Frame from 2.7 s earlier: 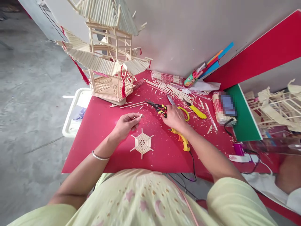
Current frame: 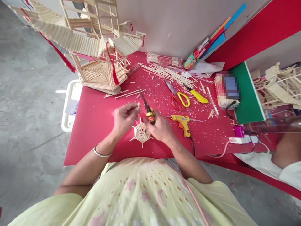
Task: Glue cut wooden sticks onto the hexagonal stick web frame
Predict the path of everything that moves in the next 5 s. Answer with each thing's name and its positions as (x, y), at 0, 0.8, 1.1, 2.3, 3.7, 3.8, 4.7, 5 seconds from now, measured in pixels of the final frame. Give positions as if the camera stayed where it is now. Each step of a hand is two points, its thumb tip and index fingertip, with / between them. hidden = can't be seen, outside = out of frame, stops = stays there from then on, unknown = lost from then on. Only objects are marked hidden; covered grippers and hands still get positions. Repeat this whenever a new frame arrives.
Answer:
black and yellow snips: (149, 111) (150, 99) stops
red and yellow scissors: (177, 97) (177, 97) (177, 97) (177, 97) (153, 108) (154, 108) (147, 116) (142, 116)
short wooden stick piece: (139, 105) (140, 118) (135, 112) (130, 106) (137, 107) (138, 107) (136, 106) (134, 108)
left hand: (139, 108)/(139, 109) (141, 121)/(140, 121) (138, 113)/(136, 114) (131, 103)/(129, 106) (137, 107)/(134, 107) stops
right hand: (145, 118)/(150, 115) (144, 124)/(144, 116) (141, 121)/(142, 126) (154, 103)/(161, 90) (142, 107)/(146, 102) (143, 106)/(147, 101) (144, 122)/(148, 110) (143, 122)/(143, 110)

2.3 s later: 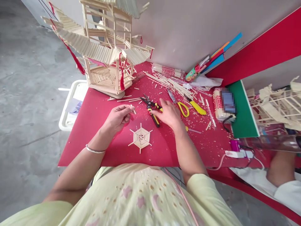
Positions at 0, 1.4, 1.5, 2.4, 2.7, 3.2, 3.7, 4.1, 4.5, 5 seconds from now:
red and yellow scissors: (178, 105) (156, 115) (157, 115) (149, 123) (144, 122) (143, 122) (142, 122) (142, 119) (166, 106) (183, 109)
short wooden stick piece: (134, 111) (141, 113) (141, 113) (140, 111) (138, 113) (138, 114) (137, 112) (137, 110) (142, 103) (139, 125)
left hand: (135, 108)/(132, 111) (141, 113)/(138, 112) (142, 114)/(139, 113) (141, 113)/(139, 112) (140, 113)/(138, 112) (139, 113)/(138, 113) (138, 112)/(137, 111) (139, 109)/(137, 109) (145, 104)/(141, 106) (141, 126)/(138, 126)
right hand: (156, 110)/(164, 99) (146, 113)/(149, 109) (146, 112)/(150, 108) (146, 128)/(150, 116) (144, 128)/(146, 116) (144, 126)/(143, 119) (143, 125)/(142, 118) (142, 120)/(142, 115) (163, 106)/(167, 104) (166, 127)/(164, 123)

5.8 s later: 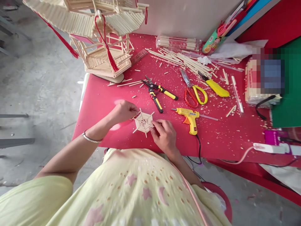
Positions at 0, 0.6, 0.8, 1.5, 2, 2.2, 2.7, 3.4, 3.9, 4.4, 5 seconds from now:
left hand: (137, 114)/(137, 115) (138, 114)/(138, 116) (138, 114)/(139, 116) (137, 115)/(138, 117) (136, 116)/(138, 117) (136, 115)/(137, 116) (137, 115)/(138, 116) (136, 114)/(136, 118) (135, 116)/(137, 116) (133, 115)/(131, 118) (134, 115)/(135, 117)

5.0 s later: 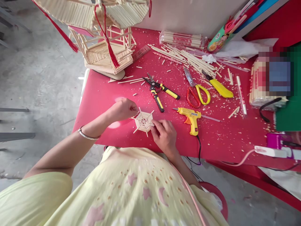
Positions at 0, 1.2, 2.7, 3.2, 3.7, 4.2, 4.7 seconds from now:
short wooden stick piece: (137, 114) (138, 114) (140, 112) (141, 112) (140, 112) (140, 102) (144, 103)
left hand: (135, 114)/(135, 116) (138, 113)/(138, 116) (139, 113)/(140, 114) (138, 113)/(140, 114) (137, 113)/(140, 113) (139, 97)/(137, 97) (143, 105)/(142, 106)
right hand: (152, 127)/(152, 121) (152, 128)/(152, 121) (152, 128)/(152, 121) (194, 127)/(199, 119) (193, 127)/(198, 121) (159, 113)/(159, 105) (146, 104)/(148, 109)

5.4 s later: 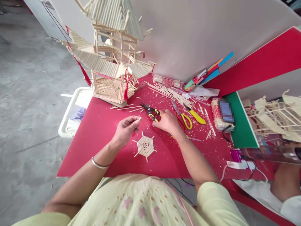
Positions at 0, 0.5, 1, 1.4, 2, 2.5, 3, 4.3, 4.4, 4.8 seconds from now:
black and yellow snips: (152, 113) (150, 132) (154, 111) (157, 110) stops
red and yellow scissors: (182, 117) (182, 117) (182, 117) (179, 113) (165, 130) (145, 131) (147, 131) (179, 115) (179, 116) (177, 120)
short wooden stick piece: (140, 119) (141, 118) (141, 118) (140, 118) (140, 119) (138, 122) (142, 121) (144, 119) stops
left hand: (141, 121)/(140, 120) (142, 122)/(140, 119) (141, 122)/(139, 119) (140, 121)/(139, 118) (141, 122)/(140, 118) (141, 123)/(140, 123) (144, 122)/(145, 122) (147, 121)/(144, 119) stops
right hand: (154, 122)/(159, 114) (147, 148)/(147, 132) (152, 121)/(162, 112) (178, 118)/(184, 112) (161, 131)/(171, 118) (147, 136)/(148, 124) (149, 136)/(148, 127) (177, 117)/(182, 114) (179, 118)/(183, 114) (168, 123)/(175, 115)

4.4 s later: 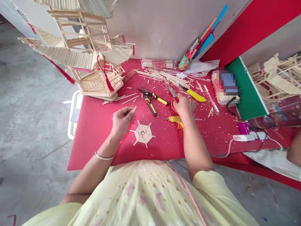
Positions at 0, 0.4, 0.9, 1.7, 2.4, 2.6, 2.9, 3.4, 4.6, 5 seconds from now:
red and yellow scissors: (174, 98) (168, 102) (146, 118) (143, 119) (145, 119) (172, 98) (176, 96) (177, 100) stops
short wooden stick piece: (135, 108) (136, 106) (134, 109) (134, 108) (133, 108) (135, 109) (138, 115) (138, 118) (136, 127) (136, 128)
left hand: (137, 109)/(135, 110) (137, 108)/(136, 106) (136, 109)/(135, 110) (134, 109)/(134, 107) (132, 110)/(132, 109) (135, 111)/(134, 111) (137, 116)/(136, 116) (136, 117)/(136, 120) (137, 127)/(135, 130) (138, 128)/(134, 131)
right hand: (175, 100)/(178, 95) (160, 106)/(167, 98) (142, 123)/(147, 113) (139, 123)/(142, 115) (141, 121)/(146, 115) (166, 101)/(171, 99) (172, 100)/(173, 95) (142, 121)/(140, 120) (144, 130)/(142, 129) (144, 130)/(142, 129)

